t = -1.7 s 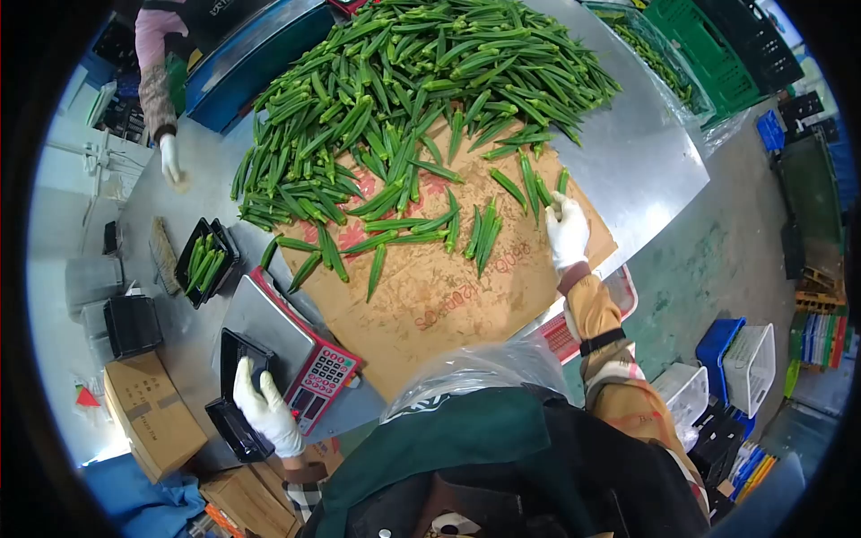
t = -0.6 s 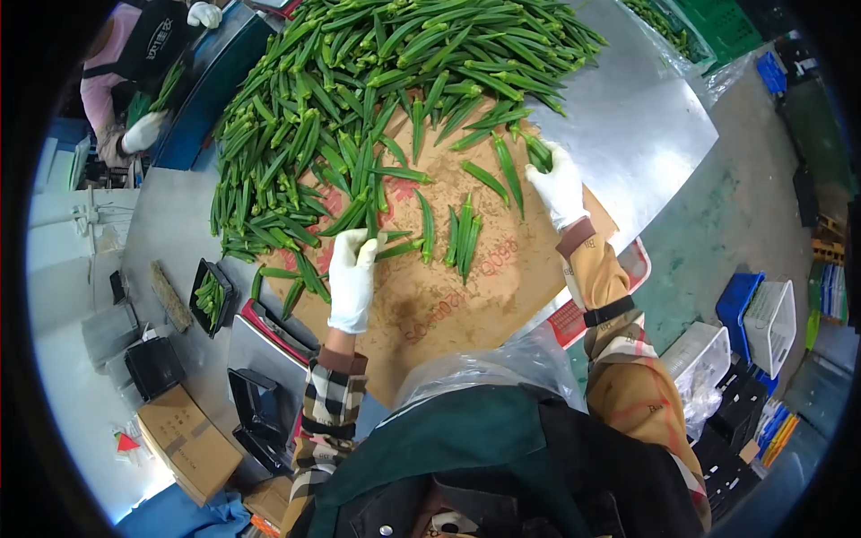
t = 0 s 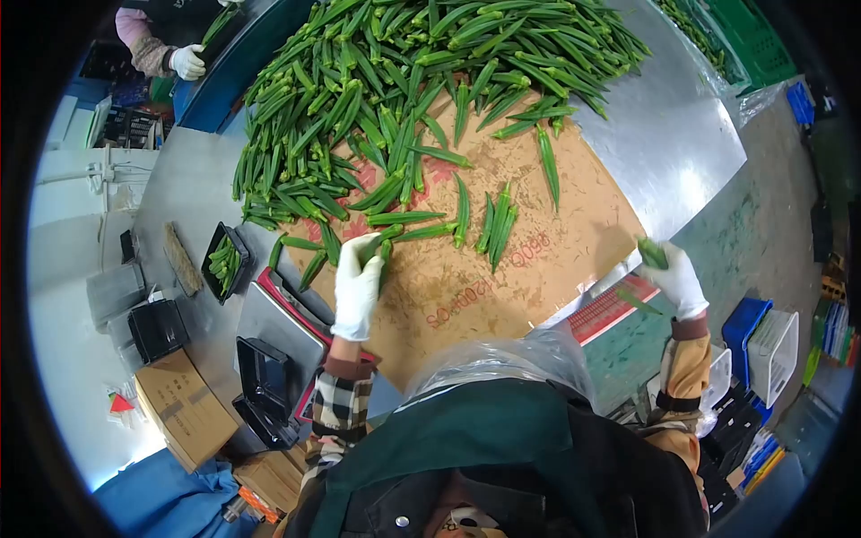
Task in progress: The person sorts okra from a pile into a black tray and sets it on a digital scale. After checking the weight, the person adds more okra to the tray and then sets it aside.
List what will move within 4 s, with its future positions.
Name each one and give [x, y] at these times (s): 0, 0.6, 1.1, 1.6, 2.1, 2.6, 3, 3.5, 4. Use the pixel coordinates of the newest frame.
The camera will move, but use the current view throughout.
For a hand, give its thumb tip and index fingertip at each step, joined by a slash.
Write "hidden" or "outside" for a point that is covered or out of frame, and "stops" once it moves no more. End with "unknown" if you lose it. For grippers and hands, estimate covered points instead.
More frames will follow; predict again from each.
bunch of green okra: [379, 252] [387, 258] [375, 268] [379, 242] [394, 220] [394, 216] [409, 215] [425, 225] [411, 289]
handful of green okra: [652, 254] [545, 184] [517, 219] [509, 189] [484, 187] [463, 187] [520, 186] [503, 199] [482, 208]
left hand: [379, 256]/[375, 239] [401, 268]/[386, 254] [386, 272]/[377, 260] [380, 249]/[370, 232] [383, 234]/[381, 215] [384, 225]/[381, 216] [415, 231]/[402, 218] [445, 236]/[433, 223] [428, 294]/[425, 287]
right hand: [639, 262]/[642, 249] [539, 202]/[550, 179] [508, 228]/[506, 207] [493, 204]/[510, 177] [479, 210]/[503, 166] [458, 214]/[489, 160] [510, 208]/[536, 161] [493, 217]/[512, 172] [477, 231]/[505, 182]

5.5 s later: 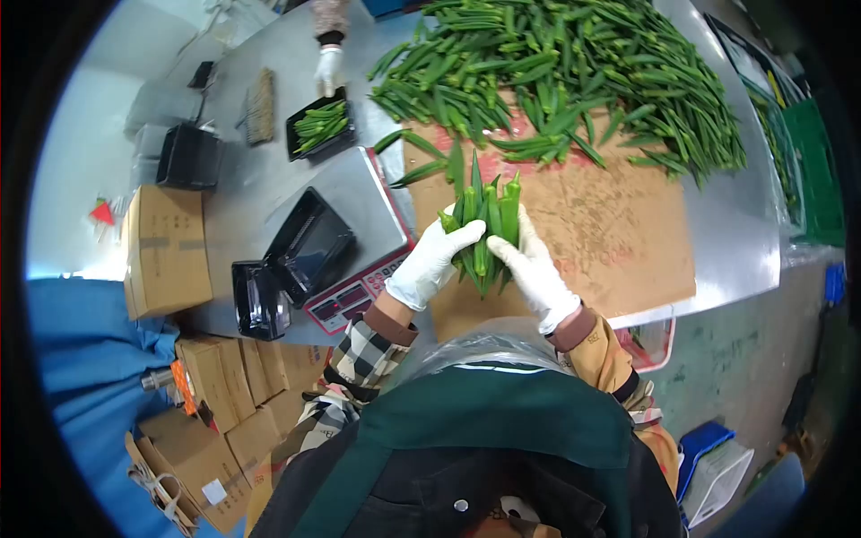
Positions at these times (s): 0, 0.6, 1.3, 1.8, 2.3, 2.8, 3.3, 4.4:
black plastic tray: [309, 245] [309, 245] [309, 245] [309, 245] [309, 245] [309, 245] [309, 245] [291, 204]
bunch of green okra: [482, 229] [253, 260] [221, 285] [221, 285] [221, 285] [221, 285] [221, 285] [286, 207]
handful of green okra: [503, 222] [255, 263] [217, 293] [217, 293] [217, 293] [217, 293] [217, 293] [291, 215]
left hand: [481, 224]/[489, 207] [292, 251]/[284, 223] [267, 281]/[266, 280] [285, 281]/[280, 277] [315, 233]/[309, 228] [236, 279]/[235, 274] [254, 261]/[246, 260] [264, 237]/[266, 239]
right hand: [491, 241]/[515, 200] [309, 252]/[312, 240] [533, 244]/[528, 245] [532, 245]/[526, 247] [533, 246]/[525, 247] [534, 247]/[526, 248] [532, 247]/[524, 248] [453, 261]/[448, 256]

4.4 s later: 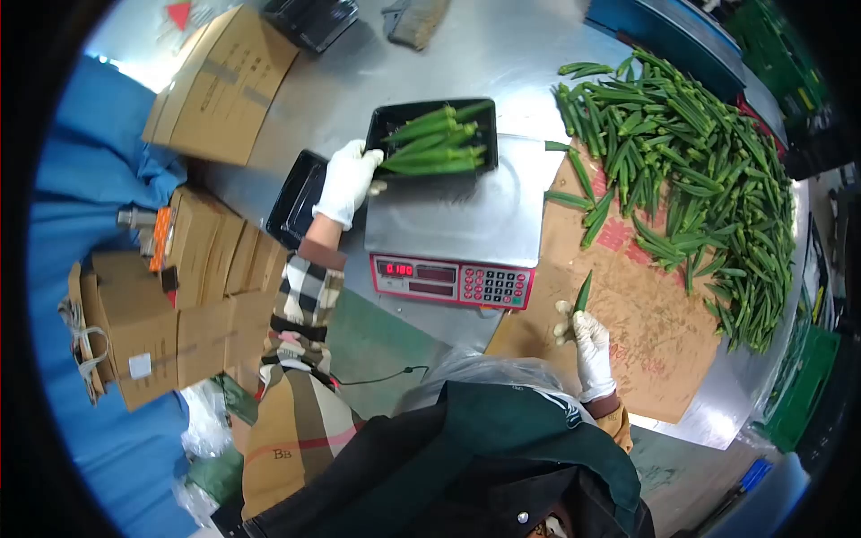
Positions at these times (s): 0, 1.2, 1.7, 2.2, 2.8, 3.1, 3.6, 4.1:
black plastic tray: [432, 139] [482, 62] [482, 62] [482, 62] [482, 62] [482, 62] [482, 62] hidden
black plastic tray: [303, 199] [290, 194] [444, 197] [424, 196] stops
bunch of green okra: [433, 143] [484, 61] [484, 61] [484, 61] [484, 61] [484, 61] [484, 61] hidden
handful of green okra: [436, 156] [485, 70] [485, 70] [485, 70] [485, 70] [485, 70] [485, 70] hidden
bunch of green okra: hidden [671, 253] [671, 253] [679, 253] [691, 250] [668, 319] [659, 338] [659, 338]
single okra pod: [583, 296] [587, 330] [645, 330] [685, 276] [683, 323] [680, 347] [666, 375] [658, 385]
left hand: [381, 154]/[380, 156] [289, 208]/[290, 204] [487, 247]/[494, 221] [657, 257]/[668, 242] [696, 248]/[699, 222] [657, 298]/[655, 271] [644, 291]/[646, 284] [648, 291]/[654, 289]
right hand: [575, 316]/[565, 303] [571, 331]/[565, 324] [632, 328]/[636, 311] [682, 281]/[691, 269] [692, 251]/[689, 243] [675, 339]/[673, 329] [661, 366]/[666, 360] [652, 376]/[657, 368]

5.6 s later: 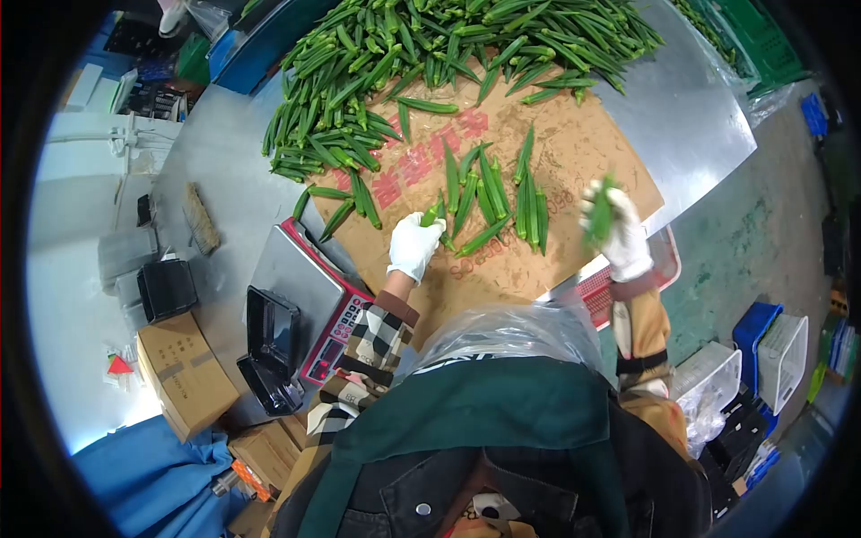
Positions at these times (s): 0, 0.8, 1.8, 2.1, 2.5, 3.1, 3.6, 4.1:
bunch of green okra: [487, 199] [487, 199] [490, 196] [492, 197] [486, 227] [474, 247] [418, 254] [234, 337]
left hand: [447, 221]/[437, 230] [499, 245]/[488, 228] [456, 202]/[445, 195] [469, 209]/[457, 200] [455, 236]/[470, 217] [473, 260]/[485, 234] [378, 271]/[426, 227] [222, 364]/[231, 312]
right hand: [610, 188]/[591, 182] [579, 219]/[585, 211] [533, 214]/[548, 189] [514, 216]/[535, 183] [522, 220]/[524, 200] [478, 238]/[480, 225] [495, 239]/[458, 231] [504, 235]/[482, 236]

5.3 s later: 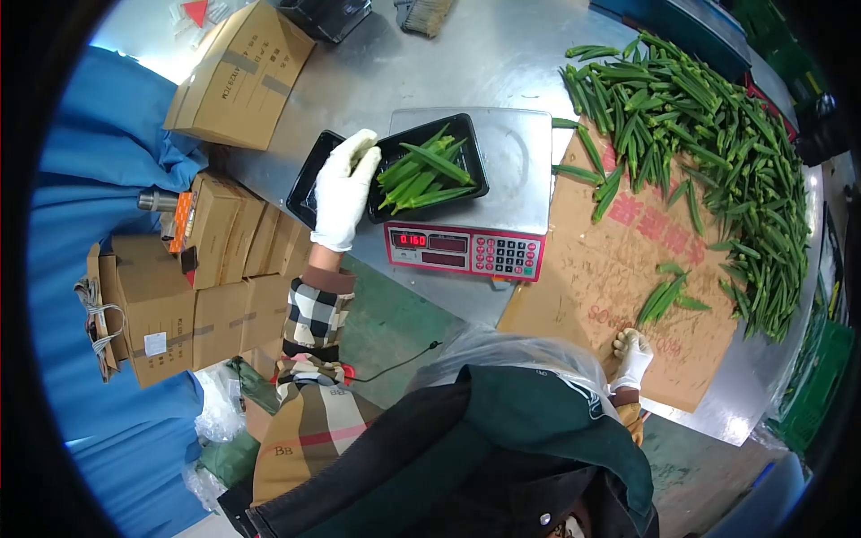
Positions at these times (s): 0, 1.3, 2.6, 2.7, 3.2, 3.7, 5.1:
black plastic tray: [428, 167] [428, 167] [428, 167] [428, 167] [443, 142] [541, 145] [489, 19]
bunch of green okra: [424, 172] [424, 172] [424, 172] [424, 172] [442, 148] [542, 146] [483, 17]
left hand: [375, 155]/[369, 137] [601, 305]/[614, 282] [330, 175]/[326, 170] [315, 170]/[312, 164] [392, 154]/[392, 152] [486, 132]/[487, 122] [474, 44]/[467, 35]
right hand: [633, 329]/[626, 330] [656, 367]/[661, 367] [605, 320]/[602, 314] [609, 316]/[604, 312] [611, 314]/[606, 312] [642, 305]/[654, 307] [612, 333]/[616, 324]

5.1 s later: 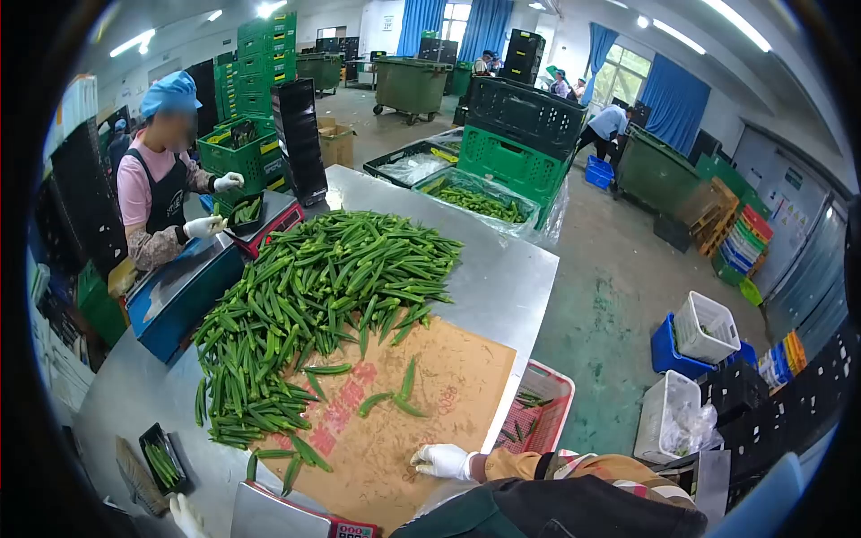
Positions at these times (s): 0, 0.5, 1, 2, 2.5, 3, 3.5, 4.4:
loose cluster of okra pods: hidden hidden hidden [330, 304] [334, 291] [363, 377] [402, 419] [411, 418]

